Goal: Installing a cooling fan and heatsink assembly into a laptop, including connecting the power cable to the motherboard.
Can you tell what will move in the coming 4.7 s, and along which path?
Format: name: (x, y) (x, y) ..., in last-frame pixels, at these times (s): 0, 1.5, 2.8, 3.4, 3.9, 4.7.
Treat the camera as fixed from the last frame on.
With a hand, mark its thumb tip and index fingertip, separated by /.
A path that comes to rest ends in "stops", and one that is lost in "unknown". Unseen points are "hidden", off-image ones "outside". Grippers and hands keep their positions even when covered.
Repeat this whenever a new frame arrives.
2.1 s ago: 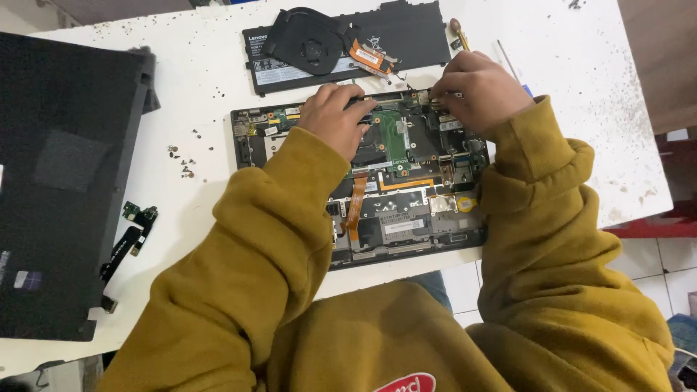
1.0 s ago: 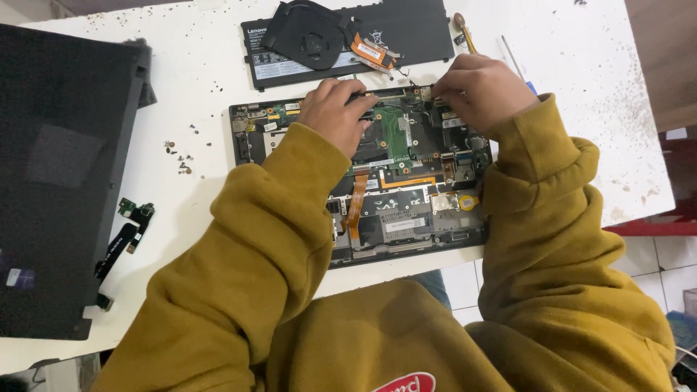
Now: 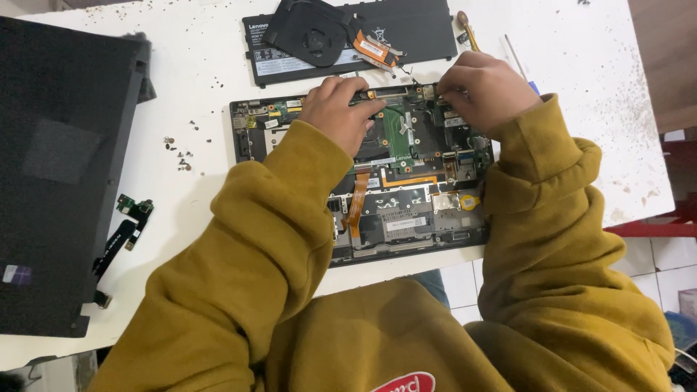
right hand: (449, 91)/(441, 93) (452, 88)/(442, 98) (453, 96)/(458, 78) (445, 97)/(453, 85) (454, 93)/(454, 95) (458, 94)/(455, 98)

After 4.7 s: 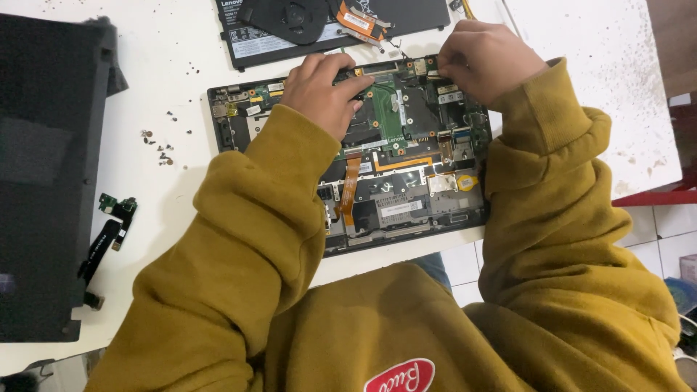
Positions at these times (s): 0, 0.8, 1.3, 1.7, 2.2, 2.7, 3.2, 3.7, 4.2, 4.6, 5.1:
right hand: (451, 66)/(448, 71) (435, 74)/(447, 65) (439, 74)/(444, 66) (442, 65)/(442, 69) (451, 59)/(447, 67) (448, 61)/(444, 68) (437, 67)/(431, 66) (442, 53)/(437, 62) (451, 56)/(447, 60) (439, 68)/(433, 73) (435, 64)/(430, 69)

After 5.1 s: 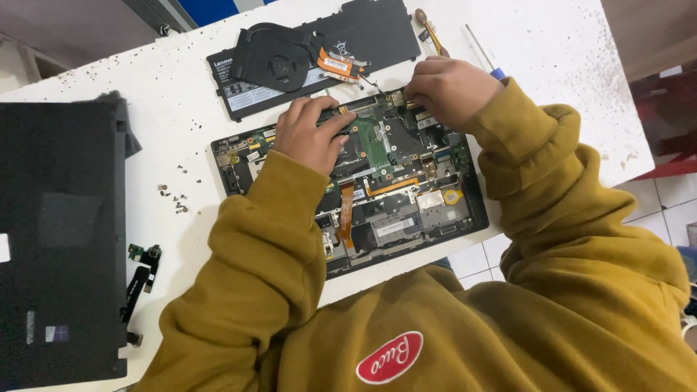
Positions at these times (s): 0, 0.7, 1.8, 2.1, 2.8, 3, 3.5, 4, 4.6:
right hand: (411, 94)/(407, 98) (417, 95)/(411, 99) (416, 96)/(411, 100) (417, 94)/(412, 99) (417, 99)/(412, 105) (419, 97)/(413, 103) (431, 96)/(418, 104) (427, 122)/(422, 119) (429, 119)/(414, 115)

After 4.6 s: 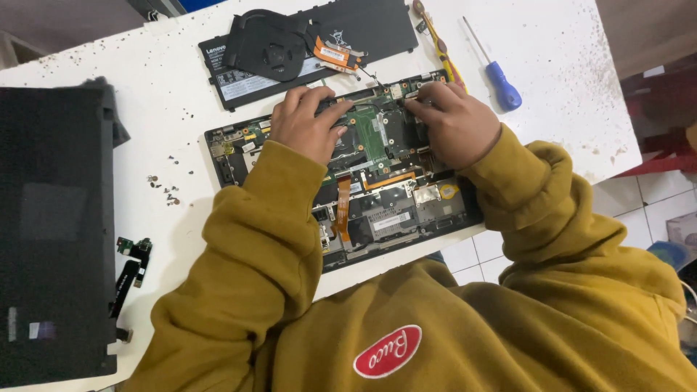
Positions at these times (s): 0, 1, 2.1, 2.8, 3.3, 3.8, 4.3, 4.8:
small metal bracket: (420, 26) (420, 26) (420, 26) (420, 26) (420, 26) (420, 26) (425, 25) (362, 111)
thin black cable: (383, 106) (380, 107) (369, 115) stops
left hand: (340, 128)/(345, 108) (336, 125)/(351, 106) (335, 127)/(351, 110) (336, 129)/(350, 112) (338, 129)/(350, 112) (339, 128)/(349, 112) (338, 126)/(351, 110) (358, 116)/(357, 108)
right hand: (426, 110)/(411, 106) (410, 111)/(395, 105) (400, 87)/(394, 89) (459, 26)/(442, 19) (446, 43)/(434, 40) (428, 24)/(418, 11) (430, 11)/(423, 23) (368, 112)/(365, 106)

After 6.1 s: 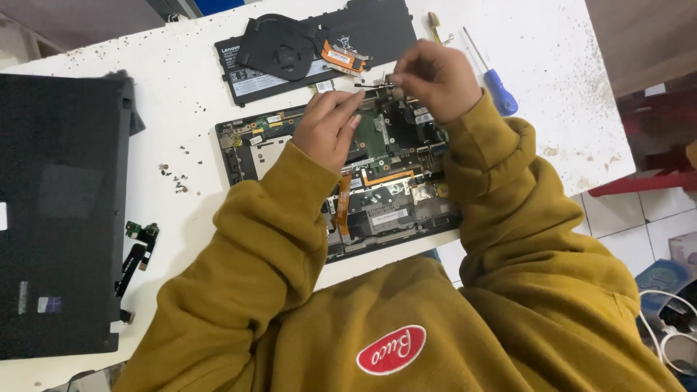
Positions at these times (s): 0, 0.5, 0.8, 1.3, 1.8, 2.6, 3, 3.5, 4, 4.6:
left hand: (355, 116)/(362, 90) (366, 142)/(371, 118) (365, 143)/(370, 119) (365, 145)/(369, 120) (381, 189)/(371, 115) stops
right hand: (391, 80)/(399, 78) (401, 70)/(402, 73) (399, 70)/(400, 73) (398, 77)/(400, 80) (399, 74)/(400, 81) (399, 75)/(399, 81) (399, 75)/(401, 81) (400, 68)/(405, 70) (398, 75)/(404, 77) (396, 75)/(403, 79)

